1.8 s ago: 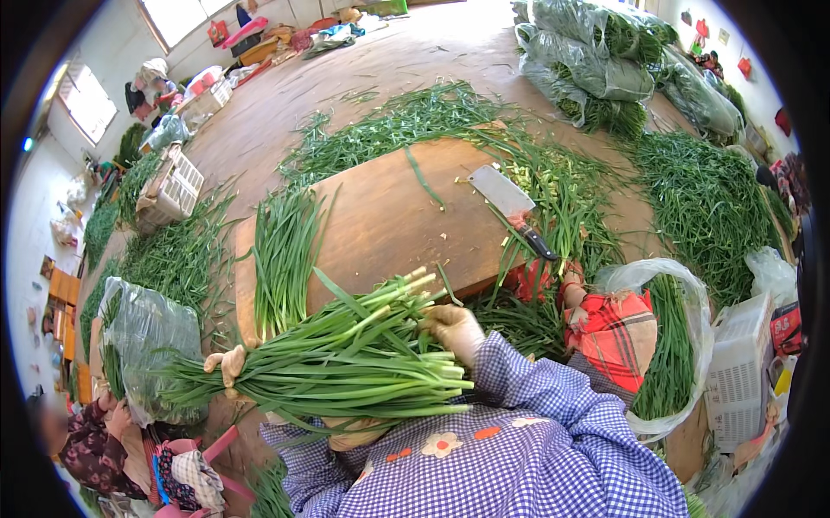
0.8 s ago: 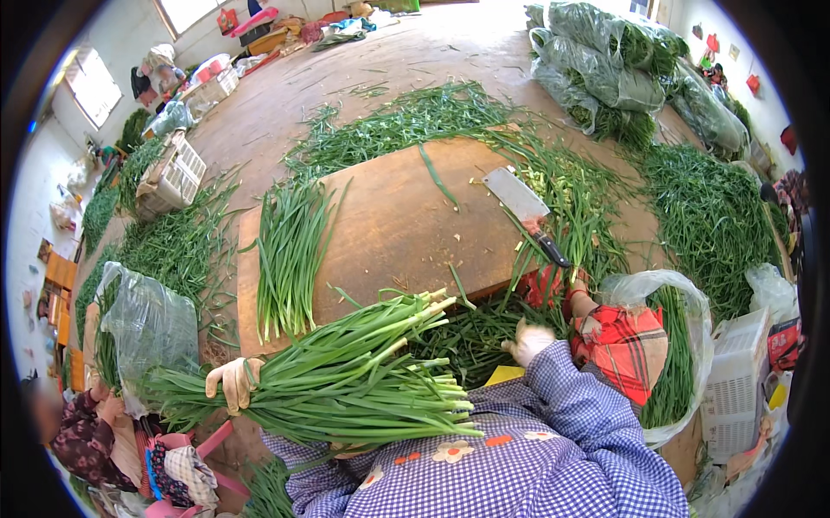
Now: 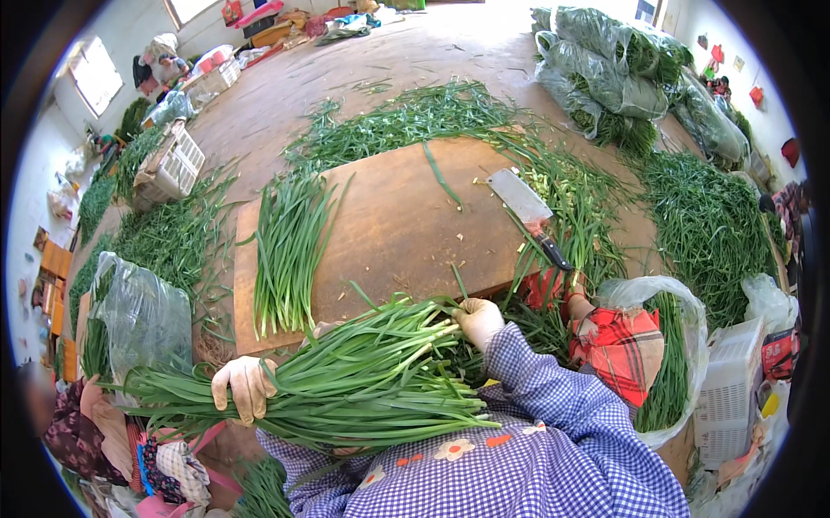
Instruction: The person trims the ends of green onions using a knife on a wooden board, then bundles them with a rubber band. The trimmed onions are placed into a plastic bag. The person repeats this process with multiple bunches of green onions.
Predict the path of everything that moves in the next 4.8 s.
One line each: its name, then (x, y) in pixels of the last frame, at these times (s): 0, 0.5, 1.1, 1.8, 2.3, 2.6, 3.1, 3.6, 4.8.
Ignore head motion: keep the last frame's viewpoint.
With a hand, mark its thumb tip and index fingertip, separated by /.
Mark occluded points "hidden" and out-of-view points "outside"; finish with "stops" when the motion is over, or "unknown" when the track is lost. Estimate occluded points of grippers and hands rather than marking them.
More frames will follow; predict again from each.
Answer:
left hand: (228, 410)/(222, 408) (231, 414)/(221, 412) (218, 407)/(220, 413) (224, 396)/(218, 393) (226, 388)/(220, 385) (230, 395)/(218, 386) (230, 398)/(218, 388) (221, 391)/(214, 384) (227, 400)/(213, 385)
right hand: (452, 314)/(455, 318) (394, 326)/(376, 312) (467, 302)/(474, 284) (463, 347)/(455, 341) (485, 290)/(478, 296) (421, 337)/(415, 305) (458, 292)/(455, 292) (533, 288)/(524, 286) (418, 343)/(420, 340)

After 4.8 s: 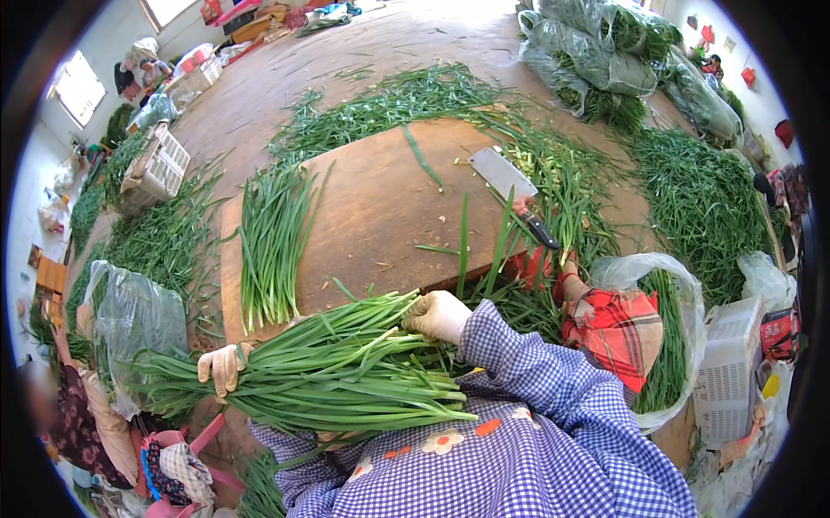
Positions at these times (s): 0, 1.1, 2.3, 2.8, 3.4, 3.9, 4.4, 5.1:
large bunch of green onions: (324, 369) (332, 360) (328, 350) (323, 331) (325, 338) (326, 332) (321, 328) (318, 328)
left hand: (218, 393)/(203, 379) (223, 351)/(220, 324) (221, 339)/(227, 319) (219, 335)/(233, 316) (220, 339)/(233, 320) (221, 340)/(236, 323) (221, 338)/(241, 319) (224, 344)/(244, 324)
right hand: (407, 328)/(410, 325) (426, 313)/(419, 315) (475, 341)/(454, 305) (497, 283)/(489, 300) (446, 352)/(426, 330) (528, 262)/(524, 263) (423, 342)/(417, 324) (589, 261)/(581, 262)

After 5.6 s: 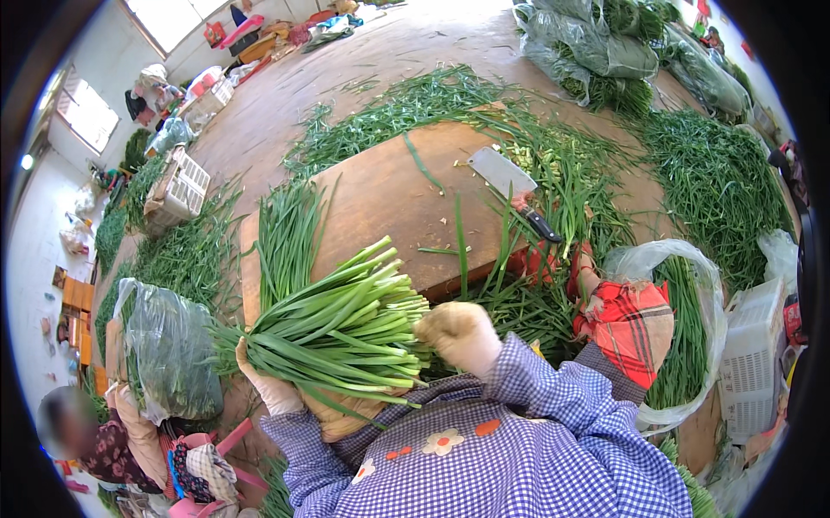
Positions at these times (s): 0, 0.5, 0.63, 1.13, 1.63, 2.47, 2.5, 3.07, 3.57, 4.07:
large bunch of green onions: (331, 330) (336, 331) (334, 336) (332, 329) (325, 324) (322, 329) (320, 330) (323, 331) (321, 328) (313, 327)
right hand: (418, 329)/(422, 328) (560, 260)/(562, 257) (466, 299)/(477, 288) (466, 268)/(466, 266) (399, 352)/(403, 340) (401, 332)/(402, 322) (409, 324)/(409, 317) (406, 317)/(403, 302) (428, 326)/(438, 320) (495, 299)/(514, 283)

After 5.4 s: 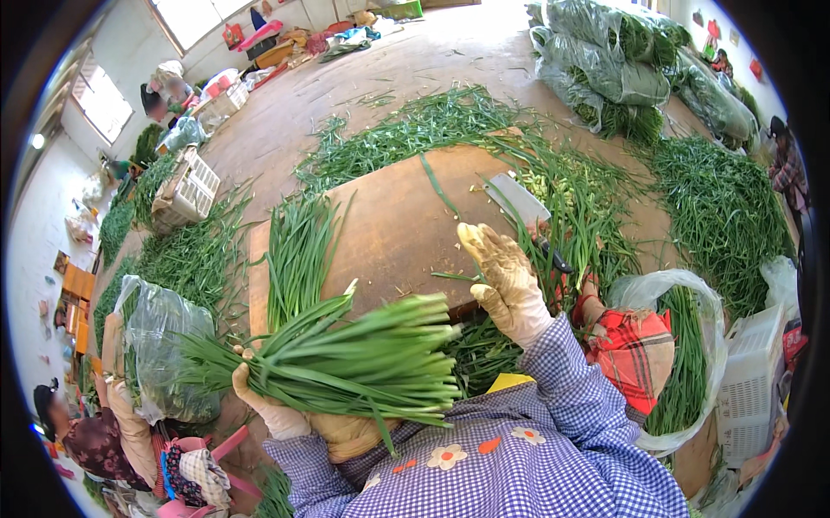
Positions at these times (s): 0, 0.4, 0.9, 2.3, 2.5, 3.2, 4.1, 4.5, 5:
large bunch of green onions: (340, 363) (360, 402) (397, 363) (443, 217) stops
left hand: (239, 370)/(243, 346) (263, 457)/(295, 455) (281, 446)/(300, 441) (490, 219)/(494, 223) (611, 310)/(617, 322) (670, 405)/(677, 409) (422, 276)/(399, 274) (389, 271)/(390, 268) (395, 267)/(390, 268)
right hand: (469, 291)/(470, 234) (382, 341)/(368, 352) (442, 317)/(445, 338) (518, 243)/(525, 235) (503, 262)/(509, 252) (506, 274)/(510, 264) (423, 269)/(436, 271) (431, 353)/(429, 357) (431, 317)/(432, 317)

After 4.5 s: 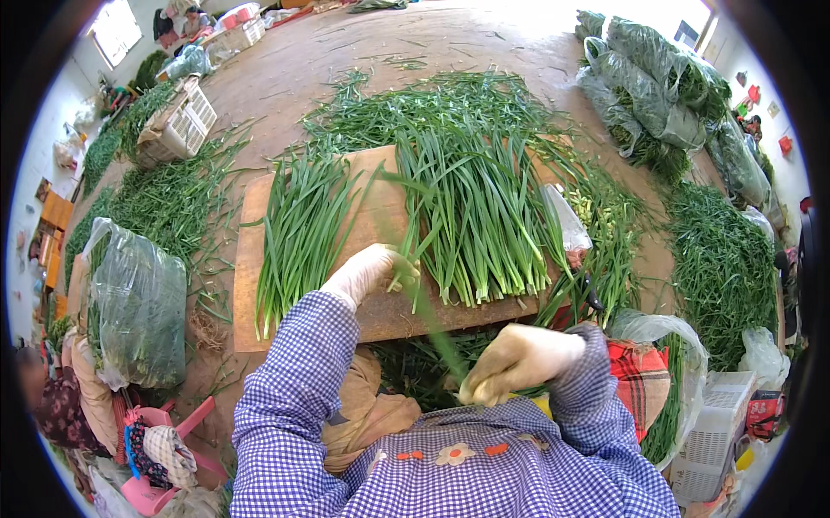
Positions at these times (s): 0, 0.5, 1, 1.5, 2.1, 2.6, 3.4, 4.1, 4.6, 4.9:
large bunch of green onions: (472, 218) (472, 218) (472, 218) (472, 218) (494, 211) (503, 219) stops
small bunch of green onions: hidden hidden (417, 242) (424, 237) (413, 229) (398, 234) (403, 235) (410, 241) (413, 240) (425, 246)
left hand: (413, 270)/(413, 266) (416, 263)/(407, 261) (424, 265)/(419, 266) (424, 276)/(423, 277) (414, 258)/(415, 262) (404, 269)/(406, 274) (420, 281)/(421, 277) (422, 297)/(420, 295) (431, 290)/(431, 293) (453, 299)/(452, 298)
right hand: (482, 398)/(472, 396) (460, 336)/(458, 333) (427, 305)/(448, 307) (448, 268)/(469, 280) (481, 258)/(471, 270) (418, 286)/(412, 305) (459, 298)/(473, 294) (423, 385)/(425, 378) (516, 270)/(509, 282) (453, 330)/(461, 329)

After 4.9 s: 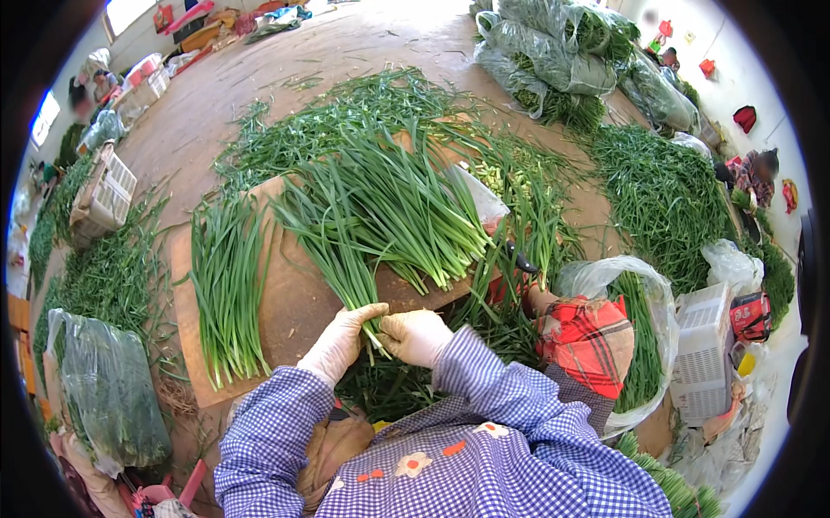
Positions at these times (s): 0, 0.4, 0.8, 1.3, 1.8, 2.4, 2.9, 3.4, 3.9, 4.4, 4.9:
small bunch of green onions: (337, 259) (273, 254) (324, 242) (336, 254) (315, 241) (344, 256) (350, 261) (342, 253) (353, 260) (338, 252) (322, 242)
left hand: (378, 303)/(379, 302) (277, 276)/(300, 249) (338, 290)/(352, 277) (370, 299)/(378, 282) (333, 290)/(343, 268) (386, 300)/(392, 296) (387, 300)/(392, 303) (373, 289)/(382, 291) (384, 312)/(380, 307) (374, 296)/(376, 282) (346, 283)/(350, 283)
right hand: (385, 334)/(394, 330) (429, 273)/(443, 264) (438, 262)/(438, 266) (379, 331)/(396, 322) (386, 233)/(399, 229) (401, 316)/(403, 321) (396, 314)/(396, 318) (432, 373)/(461, 364) (390, 352)/(396, 339) (433, 274)/(435, 277) (408, 287)/(422, 283)

